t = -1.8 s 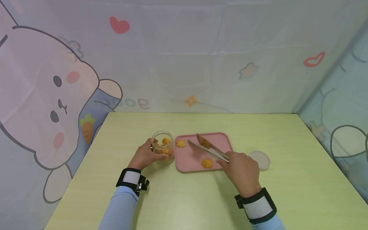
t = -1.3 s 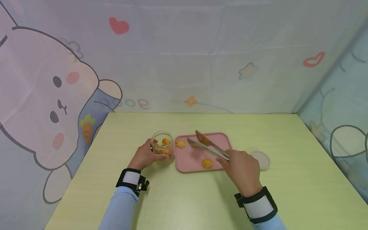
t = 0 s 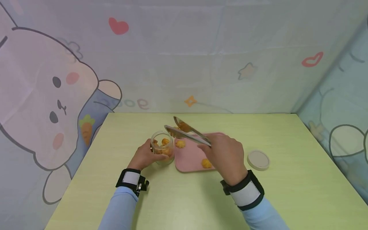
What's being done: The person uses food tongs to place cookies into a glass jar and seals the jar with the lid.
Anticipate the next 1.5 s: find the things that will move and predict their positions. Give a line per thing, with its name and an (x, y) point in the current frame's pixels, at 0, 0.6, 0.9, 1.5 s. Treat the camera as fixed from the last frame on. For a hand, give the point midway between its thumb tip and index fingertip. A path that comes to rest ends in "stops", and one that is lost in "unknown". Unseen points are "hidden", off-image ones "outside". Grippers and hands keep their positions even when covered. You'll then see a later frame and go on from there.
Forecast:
metal food tongs: (193, 135) (183, 135) (191, 134) (207, 139)
right hand: (203, 141) (196, 144) (202, 142) (220, 151)

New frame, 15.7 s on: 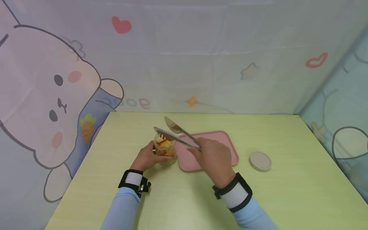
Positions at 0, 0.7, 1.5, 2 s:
metal food tongs: (183, 137) (191, 134) (209, 134) (222, 139)
right hand: (198, 149) (204, 147) (217, 144) (228, 149)

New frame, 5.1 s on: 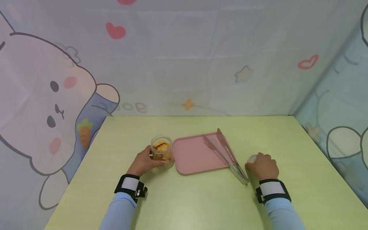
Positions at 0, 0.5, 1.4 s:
round white jar lid: (257, 162) (258, 159) (232, 154)
right hand: (252, 159) (255, 154) (229, 148)

